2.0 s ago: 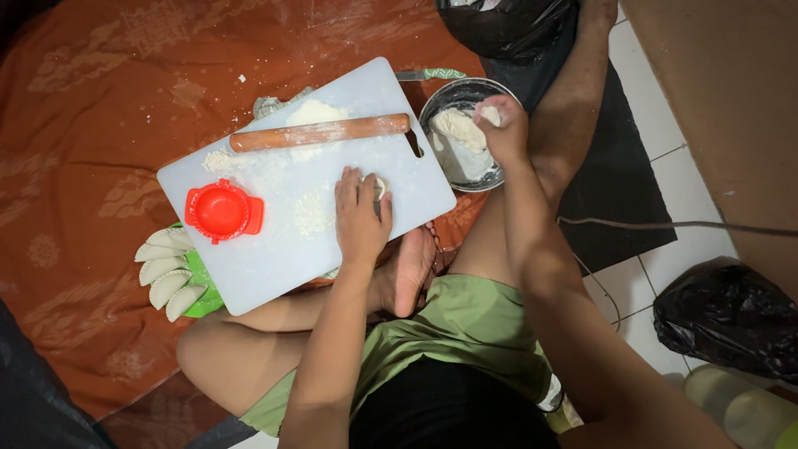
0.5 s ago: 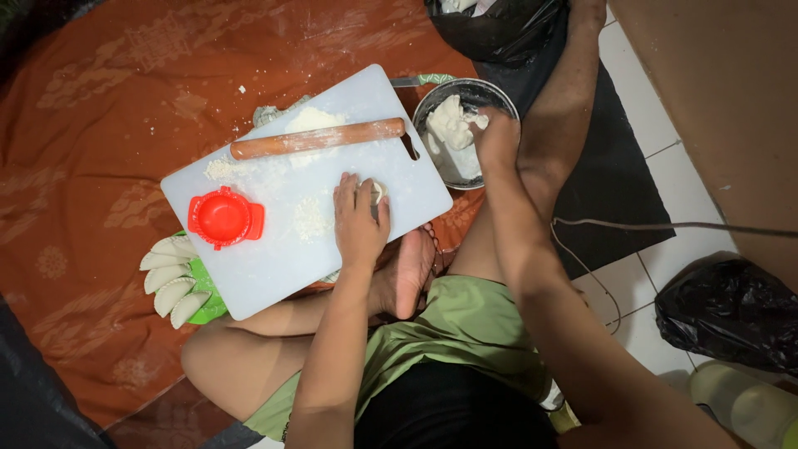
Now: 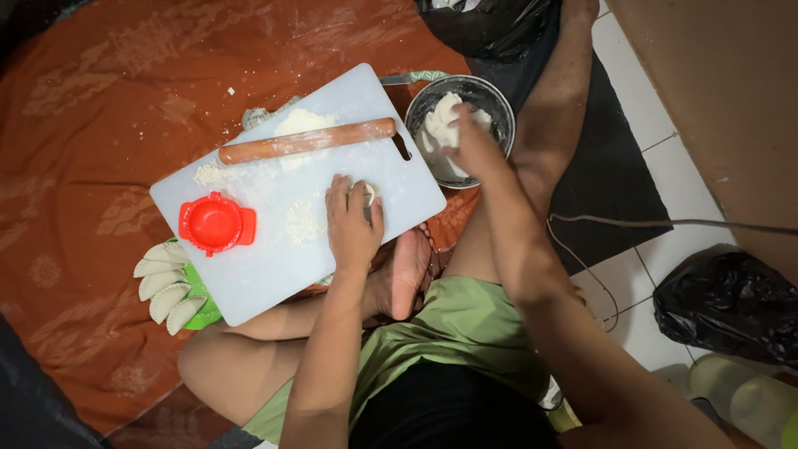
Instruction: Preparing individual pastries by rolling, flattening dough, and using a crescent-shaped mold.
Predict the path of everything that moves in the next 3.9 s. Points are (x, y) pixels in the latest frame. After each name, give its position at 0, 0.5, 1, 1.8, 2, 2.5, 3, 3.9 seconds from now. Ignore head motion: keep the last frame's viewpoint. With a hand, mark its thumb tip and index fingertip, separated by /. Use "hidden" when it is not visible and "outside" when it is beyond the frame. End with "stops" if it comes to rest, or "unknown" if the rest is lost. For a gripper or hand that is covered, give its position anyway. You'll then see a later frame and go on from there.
left hand: (378, 198)/(363, 181) (373, 196)/(364, 183) (371, 193)/(362, 183) (372, 196)/(362, 185) (374, 196)/(364, 185) (374, 195)/(366, 185) (375, 193)/(366, 184) (362, 193)/(364, 179)
right hand: (445, 149)/(455, 110) (432, 147)/(432, 151) (434, 140)/(432, 146) (420, 143)/(420, 152) (473, 148)/(475, 146) (465, 159)/(464, 151) (444, 157)/(443, 163) (442, 147)/(442, 148)

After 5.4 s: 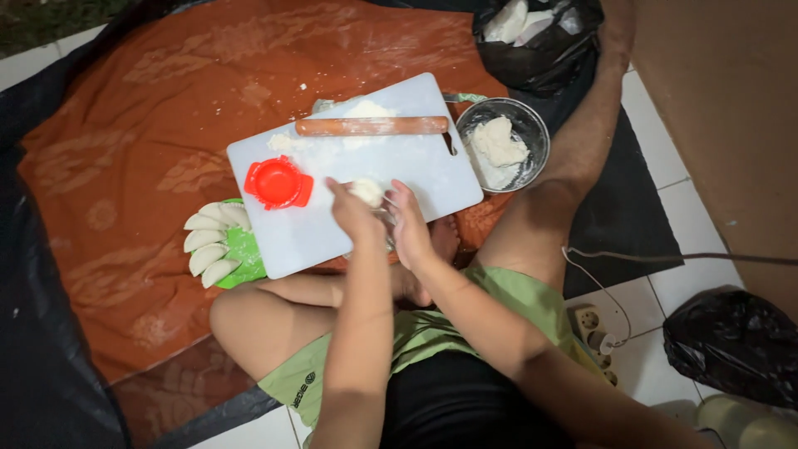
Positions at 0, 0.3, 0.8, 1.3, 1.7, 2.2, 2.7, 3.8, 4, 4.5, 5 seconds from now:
white dough ball: (367, 192) (416, 188) (378, 187) (354, 195) (408, 185) (339, 196) hidden (355, 215) (354, 210) (349, 211) (345, 217)
left hand: (326, 173)/(356, 181) (406, 198)/(399, 181) (388, 187)/(375, 166) (325, 169)/(355, 194) (367, 177)/(371, 177) (321, 171)/(343, 190) (347, 175)/(363, 167) (340, 193)/(351, 179) (337, 189)/(350, 169) (330, 192)/(339, 169) (325, 199)/(335, 174)
right hand: (401, 191)/(394, 178) (432, 156)/(411, 184) (426, 164)/(384, 161) (391, 190)/(357, 176) (413, 147)/(406, 187) (393, 190)/(360, 174) (391, 188)/(372, 196) (466, 139)/(471, 138) (481, 136)/(482, 136) (398, 204)/(394, 198) (399, 223)/(394, 220)

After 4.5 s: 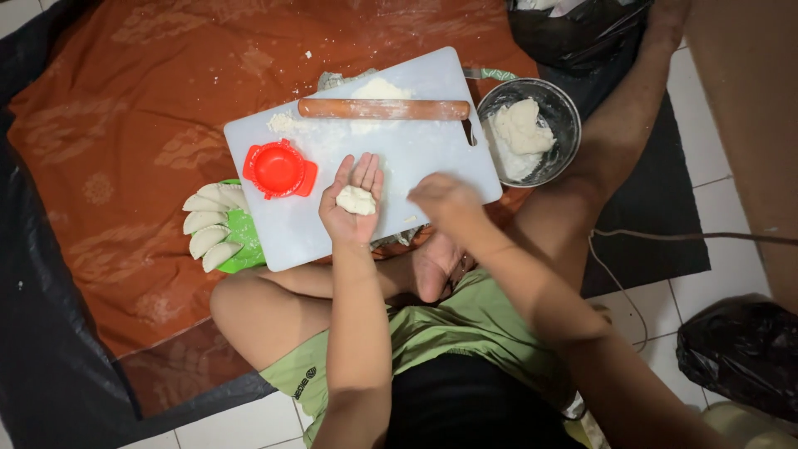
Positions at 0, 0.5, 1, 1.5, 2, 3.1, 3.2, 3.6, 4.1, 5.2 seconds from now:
white dough ball: (357, 201) (352, 207) (373, 210) (364, 215) hidden hidden hidden (401, 178) (353, 198) (351, 189)
left hand: (338, 181)/(348, 155) (332, 188)/(343, 161) (362, 184)/(371, 164) (349, 177)/(350, 196) (334, 179)/(357, 170) (339, 160)/(348, 161) (339, 160)/(368, 156) (371, 175)/(383, 158) (319, 174)/(359, 180) (340, 163)/(343, 160)
right hand: (410, 199)/(406, 191) (410, 218)/(404, 214) (379, 214)/(386, 188) (416, 203)/(416, 171) (389, 183)/(386, 196) (386, 188)/(358, 188) (389, 177)/(380, 193) (436, 154)/(410, 149) (403, 215)/(365, 186) (409, 180)/(380, 173)

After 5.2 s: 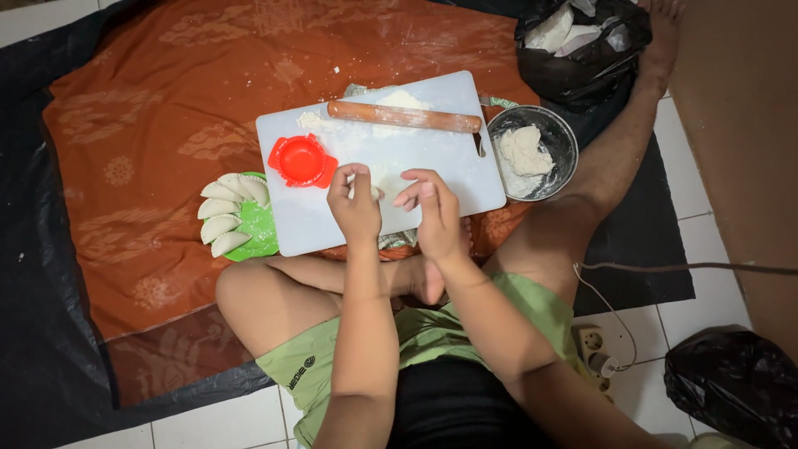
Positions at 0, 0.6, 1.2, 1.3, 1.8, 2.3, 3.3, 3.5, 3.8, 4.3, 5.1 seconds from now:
white dough ball: (372, 192) (439, 188) (376, 202) (373, 206) (396, 181) (342, 192) (430, 190) (418, 190) (357, 190) stops
left hand: (364, 167)/(366, 164) (401, 180)/(391, 177) (369, 174)/(372, 181) (356, 175)/(375, 184) (325, 184)/(336, 171) (323, 173)/(342, 180) (355, 160)/(378, 158) (377, 171)/(388, 160) (345, 167)/(355, 181) (374, 167)/(381, 160) (338, 176)/(357, 185)
right hand: (430, 182)/(402, 176) (424, 167)/(422, 201) (442, 202)/(403, 192) (431, 214)/(394, 190) (365, 172)/(388, 175) (395, 182)/(366, 159) (432, 163)/(432, 171) (448, 152)/(426, 155) (384, 193)/(366, 168) (411, 182)/(392, 183) (397, 192)/(372, 173)

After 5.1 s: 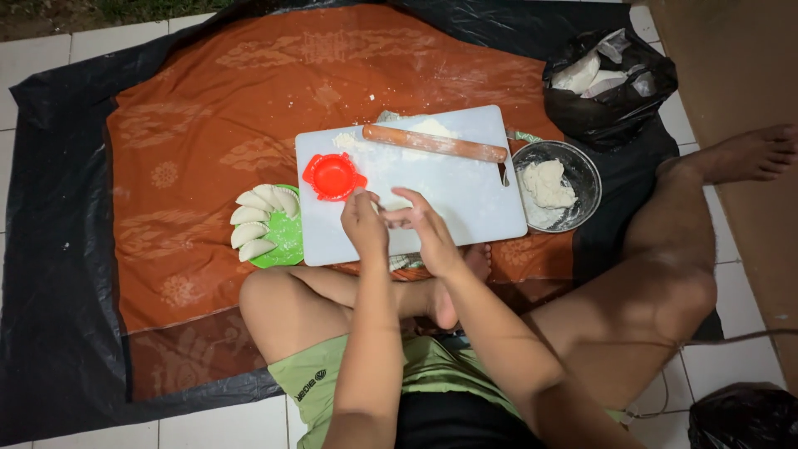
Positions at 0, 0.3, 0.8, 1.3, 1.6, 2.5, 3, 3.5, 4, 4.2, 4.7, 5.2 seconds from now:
white dough ball: (375, 208) (393, 216) (456, 205) (377, 208) (385, 207) (411, 204) (394, 221) (459, 199) (397, 200) (378, 214) (405, 210) (430, 207)
left hand: (360, 191)/(377, 200) (363, 188)/(389, 201) (393, 195)/(407, 187) (362, 176)/(384, 197) (370, 181)/(386, 178) (416, 199)/(414, 180) (362, 187)/(393, 196) (399, 191)/(424, 180) (405, 194)/(403, 187) (350, 192)/(380, 203) (384, 190)/(388, 187) (394, 196)/(407, 185)
right hand: (415, 206)/(392, 189) (425, 239)/(395, 199) (440, 187)/(438, 221) (433, 204)/(402, 192) (406, 217)/(392, 206) (458, 180)/(435, 181) (442, 212)/(410, 199) (438, 184)/(445, 187) (433, 189)/(419, 172) (434, 191)/(412, 179) (417, 205)/(401, 194) (450, 177)/(432, 196)

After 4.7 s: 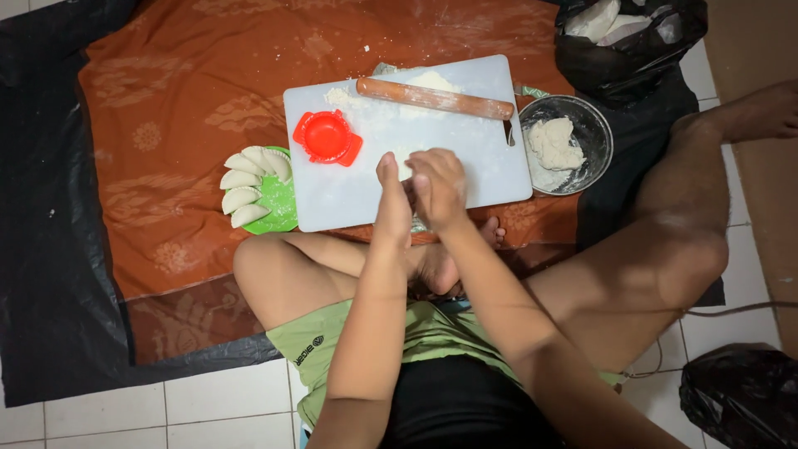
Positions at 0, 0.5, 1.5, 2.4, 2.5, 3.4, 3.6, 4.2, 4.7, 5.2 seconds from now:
white dough ball: (406, 179) (433, 176) (459, 175) (384, 195) (405, 181) (379, 191) (373, 193) (457, 181) (355, 182) hidden
left hand: (385, 158)/(389, 154) (396, 164)/(410, 152) (412, 158)/(420, 158) (356, 163)/(383, 179) (384, 159)/(386, 167) (366, 158)/(381, 172) (359, 161)/(377, 186) (390, 165)/(400, 160) (365, 162)/(371, 167) (379, 160)/(379, 154)
right hand: (421, 175)/(404, 162) (456, 144)/(435, 164) (440, 158)/(443, 177) (426, 213)/(391, 186) (423, 198)/(397, 188) (432, 166)/(411, 148) (408, 181)/(390, 173) (434, 160)/(442, 188) (411, 180)/(392, 154) (413, 190)/(392, 174)

